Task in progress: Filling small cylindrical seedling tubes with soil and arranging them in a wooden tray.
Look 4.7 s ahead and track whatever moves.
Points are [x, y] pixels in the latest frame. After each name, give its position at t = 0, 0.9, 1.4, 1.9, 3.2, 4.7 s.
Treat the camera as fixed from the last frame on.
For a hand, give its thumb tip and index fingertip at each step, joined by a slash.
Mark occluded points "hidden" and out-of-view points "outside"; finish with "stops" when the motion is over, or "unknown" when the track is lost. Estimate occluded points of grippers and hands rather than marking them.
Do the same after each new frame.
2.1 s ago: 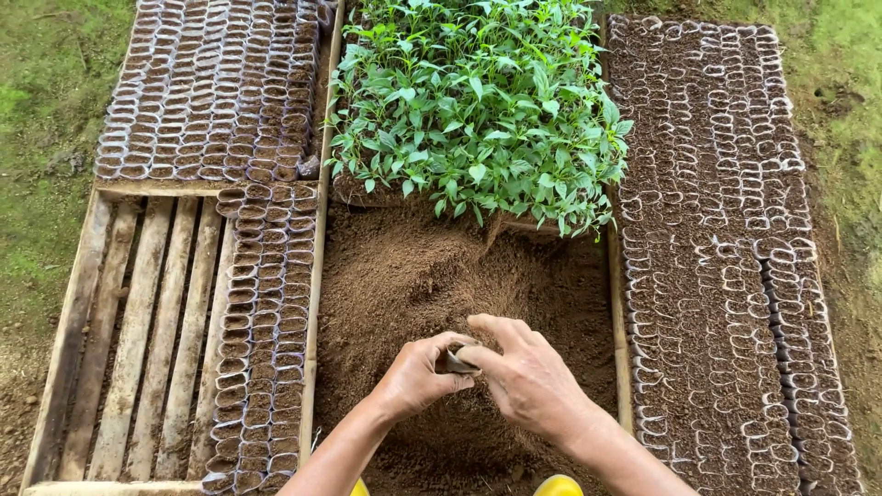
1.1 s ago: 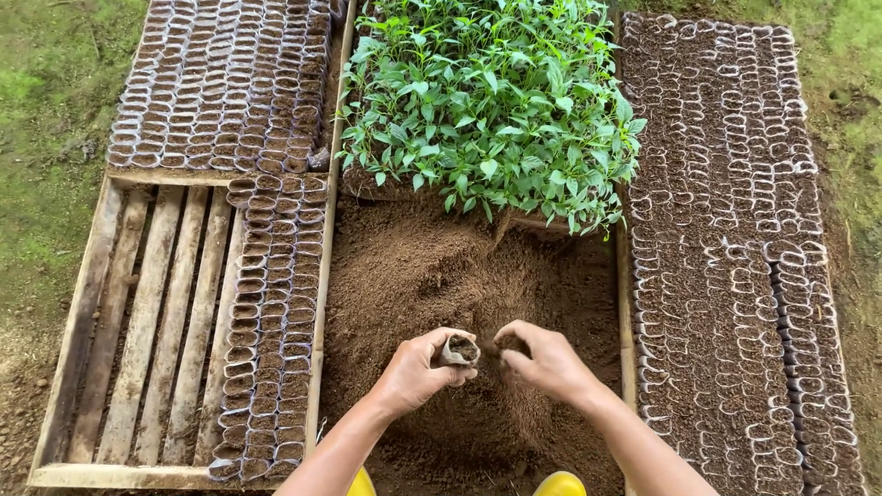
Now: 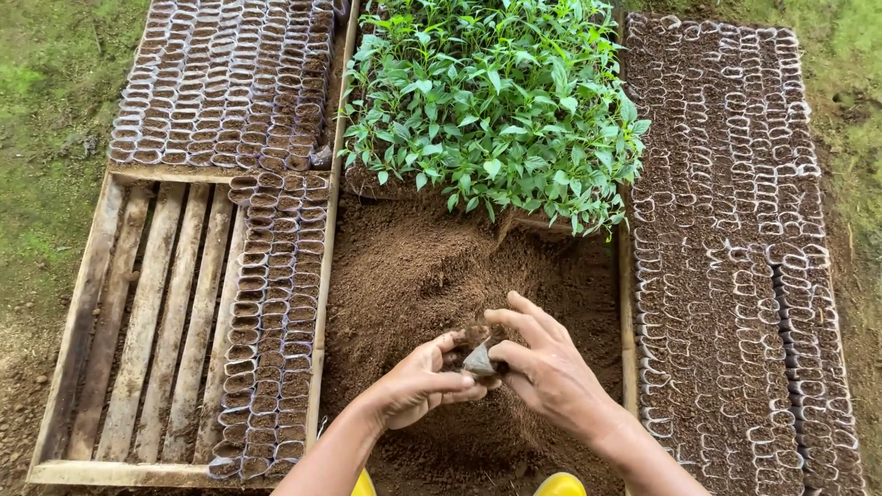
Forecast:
left hand: [475, 381]/[489, 339] [459, 368]/[482, 339] [474, 377]/[489, 338] [479, 381]/[488, 355] [489, 390]/[483, 374] [482, 389]/[494, 355]
right hand: [503, 371]/[492, 367] [514, 383]/[476, 372] [487, 384]/[482, 361] [534, 336]/[521, 310] [531, 305]/[518, 322] [525, 383]/[476, 366]

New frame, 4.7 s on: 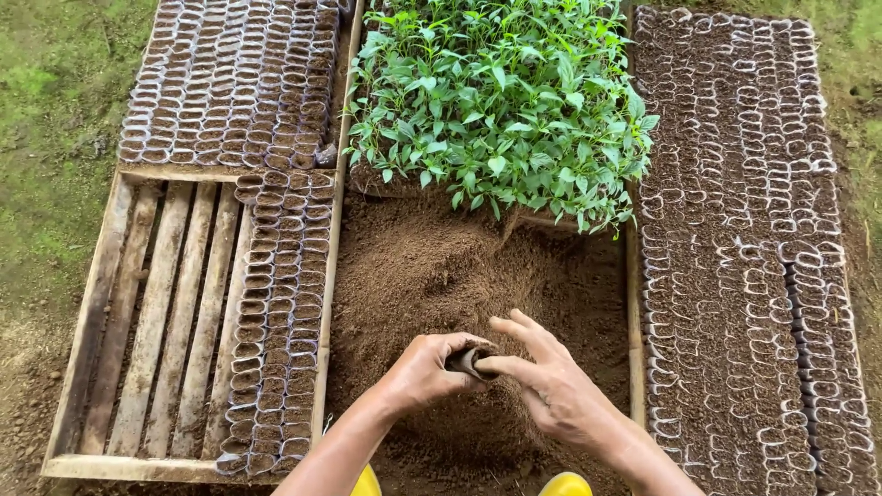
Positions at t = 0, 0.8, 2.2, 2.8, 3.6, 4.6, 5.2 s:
soil-filled plastic seedling tube: [473, 362] [482, 379] [465, 416] [461, 359] [466, 359] [469, 363] [469, 369]
left hand: [484, 387]/[497, 354] [467, 387]/[490, 331] [470, 422]/[480, 413] [476, 387]/[485, 345] [481, 383]/[488, 358] [487, 388]/[495, 361] [484, 396]/[495, 370]
right hand: [528, 381]/[479, 365] [498, 381]/[485, 376] [513, 437]/[461, 396] [527, 344]/[533, 320] [512, 365]/[468, 344] [532, 376]/[480, 357] [542, 379]/[510, 380]

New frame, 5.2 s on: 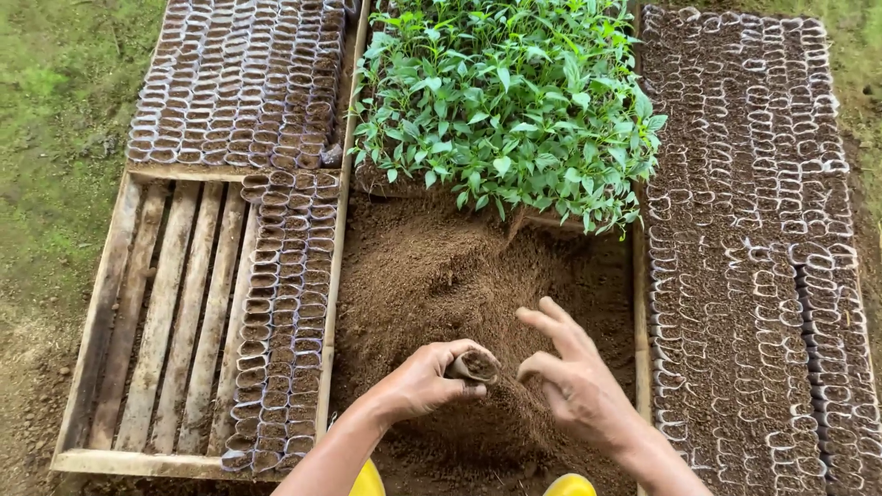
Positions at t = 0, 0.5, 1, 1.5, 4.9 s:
left hand: [487, 395]/[498, 369] [493, 401]/[496, 393] [492, 390]/[512, 349] [472, 396]/[486, 367] [264, 229]/[247, 200]
right hand: [545, 378]/[513, 379] [545, 413]/[475, 372] [502, 384]/[495, 370] [523, 382]/[497, 357] unknown

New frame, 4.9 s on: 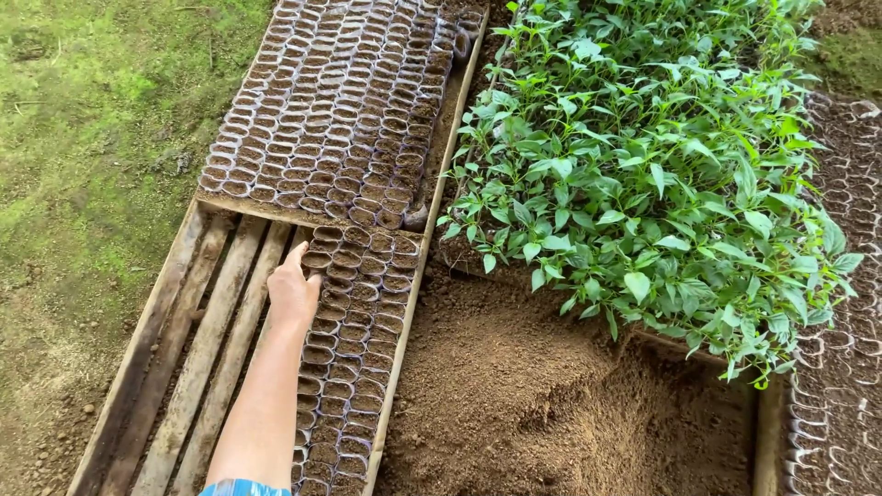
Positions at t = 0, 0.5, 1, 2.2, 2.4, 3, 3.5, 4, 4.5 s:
left hand: [324, 280]/[312, 247] [317, 283]/[293, 237] [339, 260]/[327, 226] outside outside outside outside outside outside

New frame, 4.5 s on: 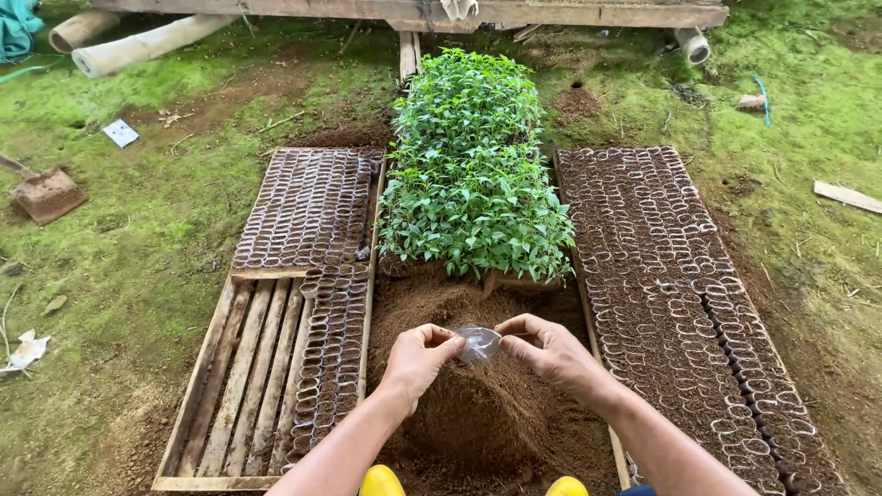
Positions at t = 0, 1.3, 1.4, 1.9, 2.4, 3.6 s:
left hand: [463, 344]/[461, 340] [476, 357]/[465, 363] [470, 346]/[466, 352] stops
right hand: [503, 344]/[494, 341] [488, 371]/[481, 360] [494, 364]/[485, 355] [494, 343]/[484, 353] [498, 363]/[483, 354] [488, 355]/[472, 332]

